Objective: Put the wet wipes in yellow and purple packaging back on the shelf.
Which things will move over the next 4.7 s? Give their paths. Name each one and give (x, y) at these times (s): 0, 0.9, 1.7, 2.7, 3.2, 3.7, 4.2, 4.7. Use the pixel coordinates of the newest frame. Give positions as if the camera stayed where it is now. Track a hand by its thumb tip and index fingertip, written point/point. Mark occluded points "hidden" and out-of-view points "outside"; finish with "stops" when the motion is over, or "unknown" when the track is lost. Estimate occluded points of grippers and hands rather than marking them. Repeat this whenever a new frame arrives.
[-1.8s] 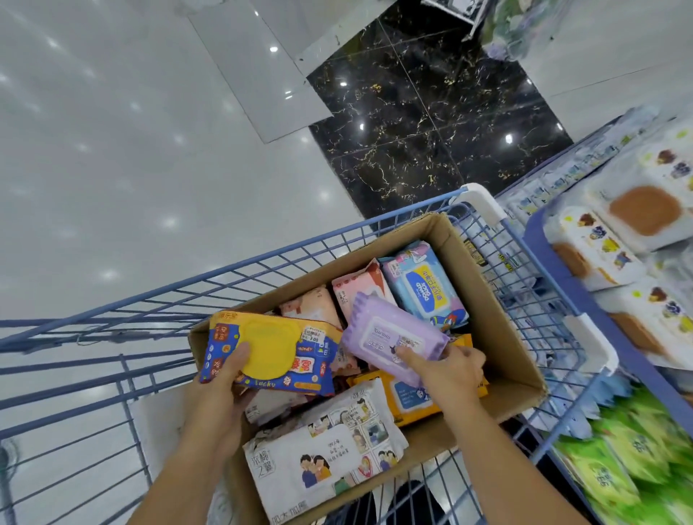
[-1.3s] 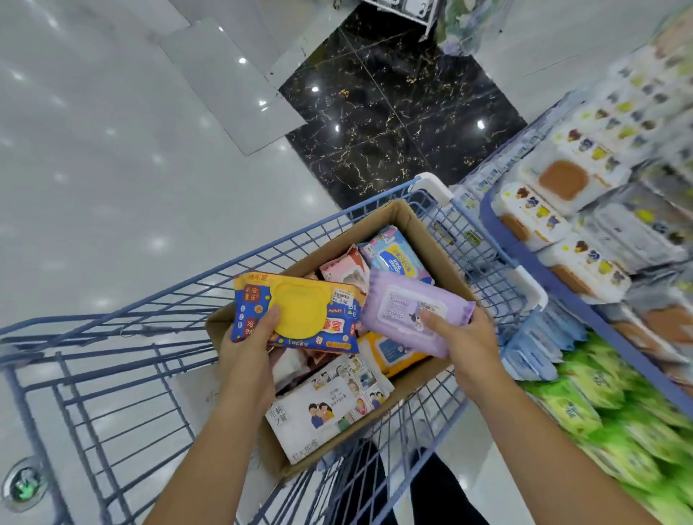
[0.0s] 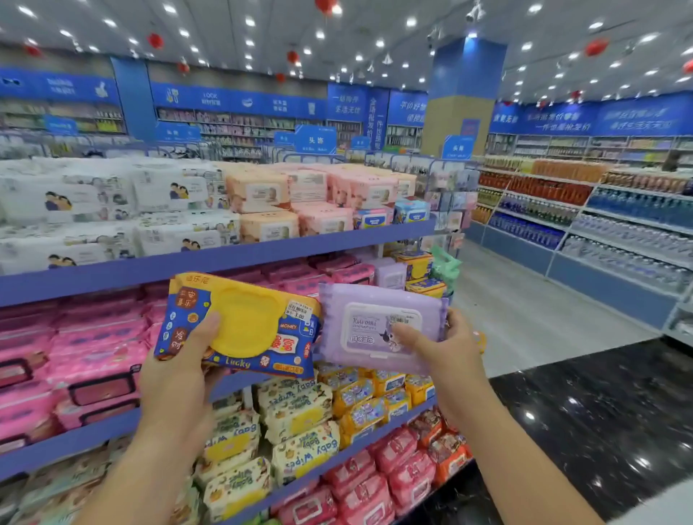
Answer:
yellow and blue wipes pack: (240, 326) (390, 253) (420, 237) (438, 250) (447, 244) (427, 254) (442, 284) (448, 268)
purple wipes pack: (381, 328) (419, 277) (404, 282) hidden hidden hidden (399, 282) (399, 282)
left hand: (212, 318)/(210, 310) (364, 261)/(358, 260) (408, 245)/(381, 253) (429, 246)/(393, 243) (444, 248)/(411, 255) (407, 262)/(397, 269) (439, 286)/(423, 302) (449, 266)/(438, 274)
right hand: (391, 332)/(413, 313) (418, 280)/(421, 272) (403, 285)/(407, 276) (434, 233)/(414, 241) (442, 238)/(429, 246) (442, 254)/(419, 266) (437, 263)/(425, 260) (479, 262)/(464, 265)

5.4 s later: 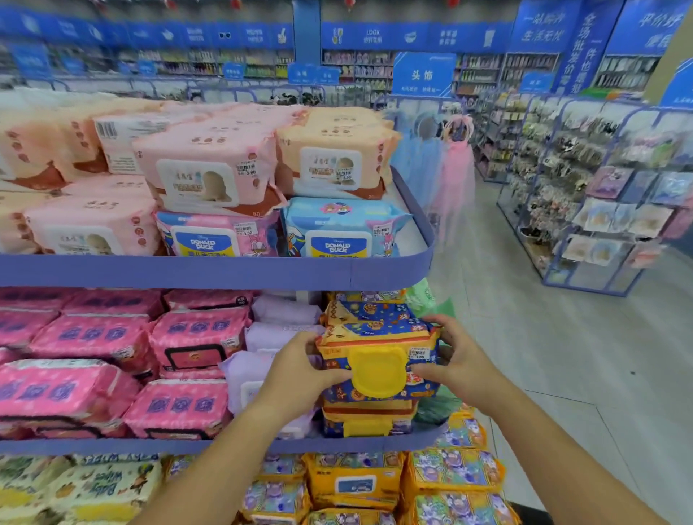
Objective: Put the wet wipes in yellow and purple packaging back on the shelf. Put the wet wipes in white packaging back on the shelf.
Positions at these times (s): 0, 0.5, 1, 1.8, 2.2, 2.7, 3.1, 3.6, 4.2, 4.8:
yellow and blue wipes pack: (379, 363) (379, 371) (372, 380) outside hidden hidden hidden hidden hidden hidden
left hand: (348, 374)/(335, 344) (349, 386)/(336, 355) (336, 385)/(324, 341) unknown
right hand: (415, 372)/(420, 325) (400, 395)/(409, 334) (399, 372)/(404, 328) outside unknown

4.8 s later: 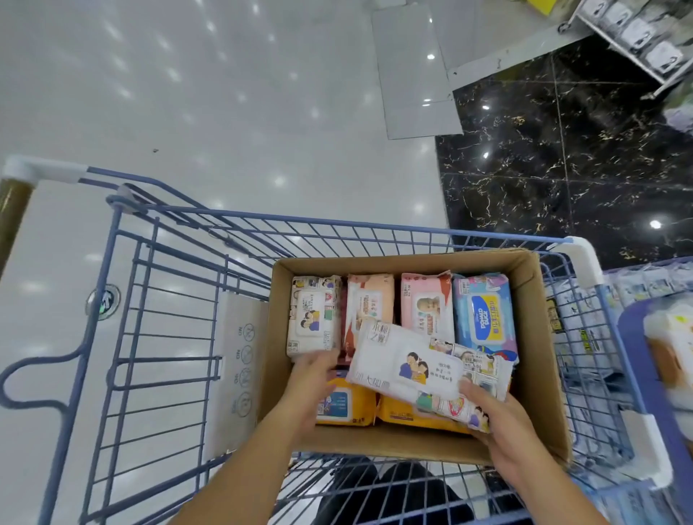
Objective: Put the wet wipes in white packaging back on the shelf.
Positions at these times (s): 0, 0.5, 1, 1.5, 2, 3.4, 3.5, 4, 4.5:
large white wipes pack: (429, 375) (443, 356) (468, 361) (522, 393) outside hidden hidden hidden hidden
small white wipes pack: (314, 315) (316, 311) (311, 314) (292, 364) (466, 356) hidden hidden hidden hidden
left hand: (343, 353)/(345, 351) (318, 322)/(321, 329) (310, 315)/(319, 326) (290, 371)/(285, 353) (439, 358)/(449, 325) unknown
right hand: (453, 389)/(455, 367) (482, 378)/(479, 360) (510, 389)/(507, 362) (604, 461)/(585, 409) unknown

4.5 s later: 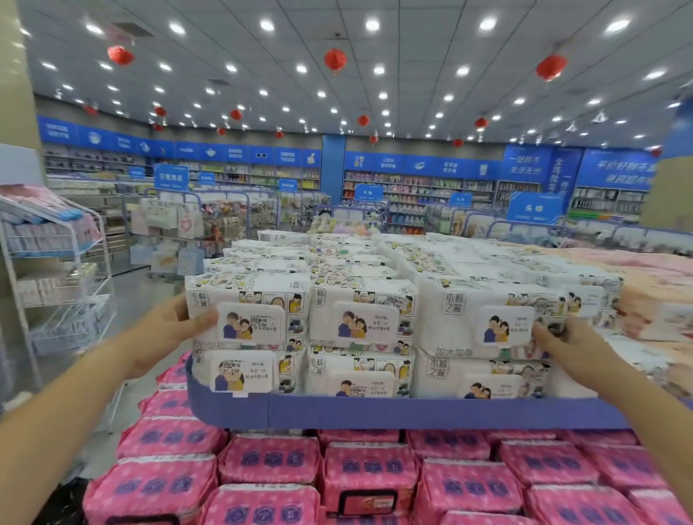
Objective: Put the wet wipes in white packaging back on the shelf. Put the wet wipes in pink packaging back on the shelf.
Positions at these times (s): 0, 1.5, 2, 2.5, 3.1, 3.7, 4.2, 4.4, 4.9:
large white wipes pack: (491, 318) (461, 288) stops
right hand: (530, 321)/(542, 329) (497, 426)/(533, 347) outside unknown

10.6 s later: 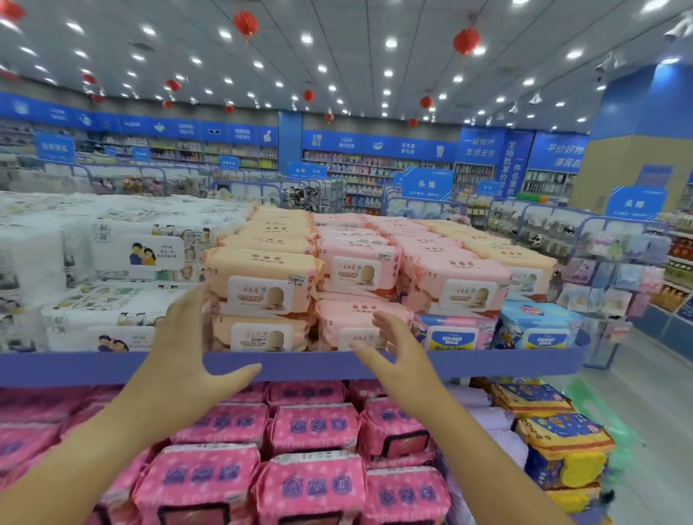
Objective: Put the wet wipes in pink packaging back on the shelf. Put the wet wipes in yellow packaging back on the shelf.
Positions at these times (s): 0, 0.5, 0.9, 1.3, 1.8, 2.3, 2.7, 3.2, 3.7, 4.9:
left hand: (259, 369)/(211, 279) outside unknown
right hand: (354, 345)/(369, 311) outside unknown

